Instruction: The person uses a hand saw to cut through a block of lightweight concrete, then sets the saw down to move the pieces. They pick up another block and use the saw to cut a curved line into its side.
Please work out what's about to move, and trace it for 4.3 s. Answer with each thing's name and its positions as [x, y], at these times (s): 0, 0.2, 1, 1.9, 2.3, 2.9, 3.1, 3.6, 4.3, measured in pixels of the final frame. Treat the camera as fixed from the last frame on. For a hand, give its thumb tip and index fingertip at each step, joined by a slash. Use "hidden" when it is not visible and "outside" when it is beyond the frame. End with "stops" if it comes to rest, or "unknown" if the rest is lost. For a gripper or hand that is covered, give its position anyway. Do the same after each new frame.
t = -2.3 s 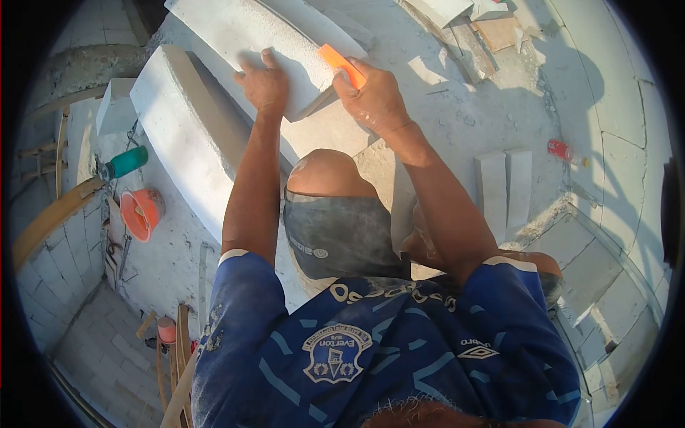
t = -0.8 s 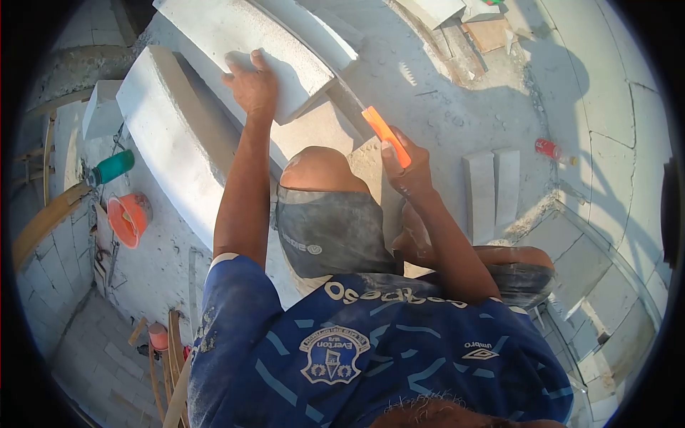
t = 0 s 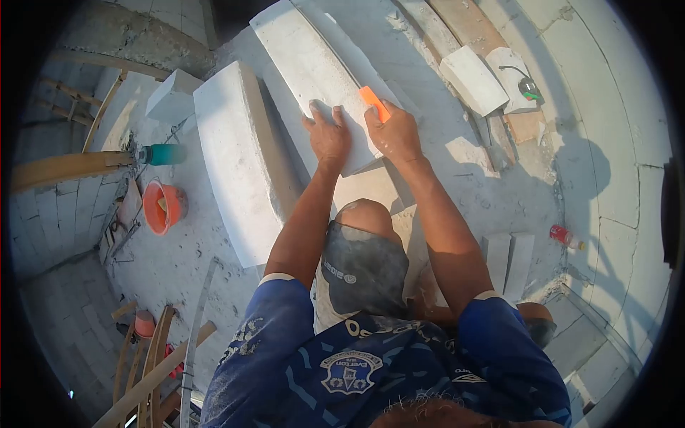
hand saw with orange handle: [366, 94] [386, 126] [316, 26] [324, 35] [321, 26] [296, 4] [300, 6] [306, 18] [344, 55]
right hand: [372, 109]/[379, 106] [388, 136]/[392, 127] [315, 28]/[329, 39] [315, 47]/[331, 33] [317, 34]/[335, 33] [289, 7]/outside [293, 5]/[313, 3] [302, 28]/[321, 24] [336, 54]/[352, 66]

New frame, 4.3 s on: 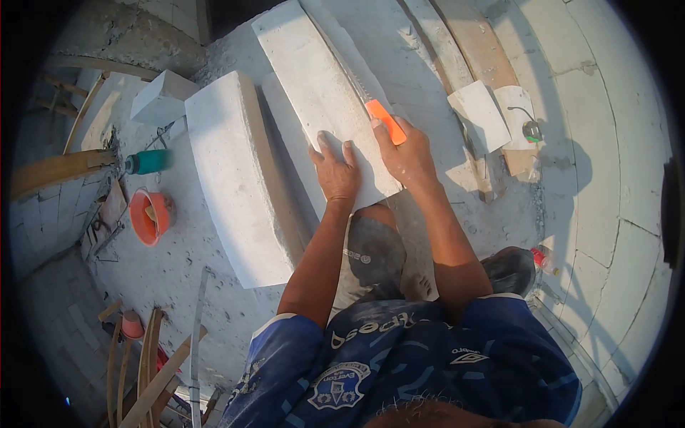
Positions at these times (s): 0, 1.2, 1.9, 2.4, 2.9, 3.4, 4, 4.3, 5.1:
hand saw with orange handle: [372, 106] [371, 103] [334, 57] [333, 53] [339, 61] [351, 78] [376, 124] [356, 86] [345, 65]
left hand: [348, 141]/[317, 132] [338, 112]/[305, 105] stops
right hand: [367, 109]/[377, 115] [373, 111]/[377, 117] [339, 71]/[350, 83] [342, 65]/[350, 80] [346, 73]/[356, 86] [355, 88]/[364, 98] [373, 122]/[377, 127] [363, 97]/[369, 108] [354, 75]/[361, 93]

